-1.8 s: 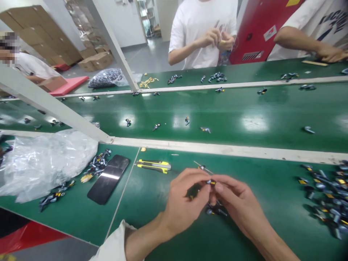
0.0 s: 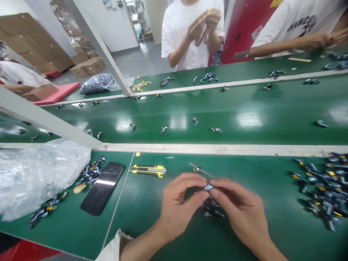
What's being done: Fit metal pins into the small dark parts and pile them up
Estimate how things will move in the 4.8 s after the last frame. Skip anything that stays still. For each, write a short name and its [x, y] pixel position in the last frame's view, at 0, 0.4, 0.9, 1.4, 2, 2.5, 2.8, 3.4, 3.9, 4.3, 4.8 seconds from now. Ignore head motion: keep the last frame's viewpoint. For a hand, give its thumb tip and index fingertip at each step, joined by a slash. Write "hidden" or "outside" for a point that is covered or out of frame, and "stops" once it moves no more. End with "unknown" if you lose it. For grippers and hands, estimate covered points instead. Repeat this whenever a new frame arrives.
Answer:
dark earbud shell: [208, 188] [217, 188] [217, 188] [223, 199] [232, 208] [224, 210] [230, 226] [221, 133] stops
dark earbud shell: [216, 130] [216, 130] [216, 130] [216, 130] [216, 130] [216, 130] [216, 130] [225, 118] [219, 140] [211, 167] hidden
dark earbud shell: [195, 121] [195, 121] [195, 121] [195, 121] [195, 121] [195, 121] [195, 121] [195, 121] [195, 121] [195, 121] [192, 132]
left hand: [207, 194]/[210, 186] [206, 195]/[209, 189] [206, 198]/[213, 191] [216, 209]/[222, 207] [219, 222]/[225, 215] [226, 224]/[214, 202] [228, 231]/[232, 190] [196, 176]/[203, 174] [195, 175]/[201, 173] [191, 169]/[195, 167] [189, 170]/[193, 166]
right hand: [210, 189]/[209, 184] [212, 191]/[209, 189] [210, 192]/[206, 200] [219, 194]/[221, 220] [232, 214]/[221, 221] [219, 203]/[218, 222] [218, 212]/[215, 229] [226, 120]/[230, 117] [250, 128]/[254, 123] [212, 159]/[215, 163] [191, 135]/[190, 131]

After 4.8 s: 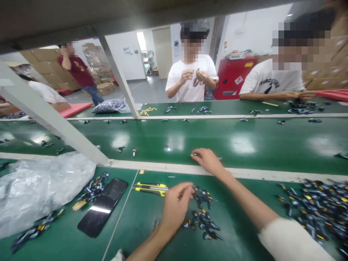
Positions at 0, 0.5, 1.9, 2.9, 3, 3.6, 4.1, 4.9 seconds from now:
dark earbud shell: [193, 154] [198, 191] [200, 186] [205, 188] [205, 189] [203, 190] [204, 190] [209, 194]
left hand: [190, 188]/[193, 185] [203, 200]/[207, 195] [202, 212]/[207, 188] [203, 204]/[209, 198] [204, 205]/[210, 199] [204, 204]/[211, 200] [206, 206]/[210, 200] [206, 209]/[210, 202]
right hand: [191, 157]/[190, 154] [204, 210]/[208, 206] [208, 202]/[203, 193] [208, 204]/[201, 198] [208, 204]/[202, 197] [207, 203]/[204, 196] [209, 205]/[206, 199] [212, 207]/[209, 202]

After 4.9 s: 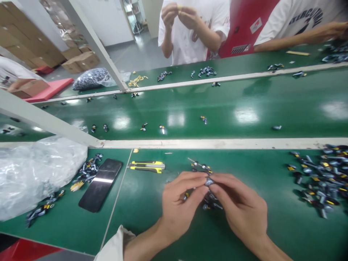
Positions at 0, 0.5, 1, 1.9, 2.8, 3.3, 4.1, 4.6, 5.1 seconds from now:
dark earbud shell: [209, 182] [209, 181] [207, 180] [224, 226] [267, 121] stops
dark earbud shell: [204, 120] [204, 120] [204, 120] [204, 120] [204, 120] [185, 125] [195, 179] [199, 179] [196, 181]
dark earbud shell: [163, 130] [163, 130] [163, 130] [163, 130] [161, 122] [190, 161] hidden hidden hidden
left hand: [205, 187]/[211, 182] [205, 189]/[211, 184] [204, 188]/[210, 182] [240, 254]/[243, 197] [173, 138]/[175, 134] [191, 162]/[198, 162] [204, 184]/[207, 174] [204, 183]/[208, 175] [207, 188]/[207, 179]
right hand: [212, 184]/[209, 180] [212, 185]/[210, 181] [207, 183]/[206, 182] [217, 216]/[225, 243] [220, 122]/[220, 118] [186, 128]/[187, 123] [206, 177]/[201, 170] [207, 177]/[201, 169] [207, 182]/[207, 179]

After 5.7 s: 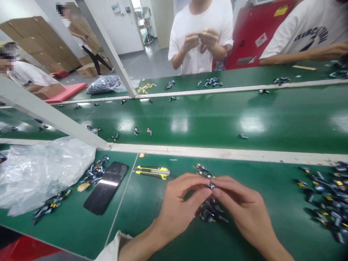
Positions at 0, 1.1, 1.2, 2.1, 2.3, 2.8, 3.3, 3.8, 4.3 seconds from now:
dark earbud shell: [212, 186] [217, 189] [220, 191] [235, 221] [220, 179] [258, 136] stops
dark earbud shell: [149, 131] [149, 131] [149, 131] [149, 131] [149, 131] [179, 134] [212, 185] [213, 186] [210, 188]
left hand: [209, 191]/[214, 185] [212, 195]/[220, 190] [215, 198]/[222, 194] [244, 250]/[251, 219] [208, 174]/[207, 161] [183, 137]/[182, 136] [204, 183]/[211, 178] [209, 185]/[202, 166] [209, 185]/[204, 180]
right hand: [212, 191]/[209, 182] [212, 191]/[211, 199] [214, 189]/[212, 207] [222, 215]/[221, 251] [216, 169]/[223, 188] [209, 147]/[207, 142] [215, 187]/[204, 176] [211, 187]/[207, 178] [211, 189]/[202, 184]

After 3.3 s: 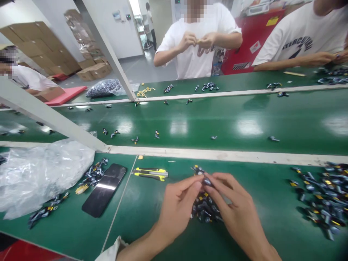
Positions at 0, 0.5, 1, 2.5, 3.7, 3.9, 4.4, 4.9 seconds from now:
dark earbud shell: [203, 181] [205, 182] [202, 184] [207, 184] [206, 182] [204, 184] [206, 182] [214, 188]
left hand: [200, 184]/[207, 178] [204, 185]/[199, 167] [205, 185]/[200, 180] [203, 193]/[213, 182] [203, 194]/[211, 186] [200, 192]/[207, 187] [206, 193]/[215, 185] [209, 201]/[219, 192]
right hand: [210, 187]/[201, 176] [207, 187]/[203, 179] [207, 189]/[198, 185] [209, 190]/[199, 184] [208, 191]/[207, 187] [206, 191]/[205, 187] [212, 193]/[210, 189] [212, 194]/[211, 192]

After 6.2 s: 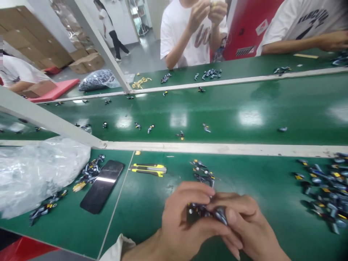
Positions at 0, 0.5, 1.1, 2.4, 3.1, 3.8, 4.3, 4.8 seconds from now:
dark earbud shell: [220, 215] [218, 202] [222, 209] [230, 233] [246, 196] [239, 151] [236, 129] [236, 129]
dark earbud shell: [206, 128] [206, 128] [206, 128] [206, 128] [206, 128] [238, 122] [212, 173] hidden
dark earbud shell: [181, 135] [181, 135] [181, 135] [181, 135] [181, 135] [217, 131] [202, 183] hidden
dark earbud shell: [151, 128] [151, 128] [151, 128] [151, 128] [151, 128] [151, 128] [151, 128] [185, 122]
left hand: [230, 228]/[217, 198] [214, 208]/[222, 198] [215, 214]/[222, 210] [247, 258]/[253, 209] [227, 206]/[232, 193] [224, 137]/[222, 131] [204, 186]/[209, 178] [190, 126]/[187, 121]
right hand: [223, 208]/[211, 229] [216, 197]/[220, 218] [224, 209]/[223, 221] [229, 219]/[210, 233] [233, 176]/[243, 217] [230, 124]/[234, 118] [212, 173]/[206, 168] [218, 160]/[214, 166]

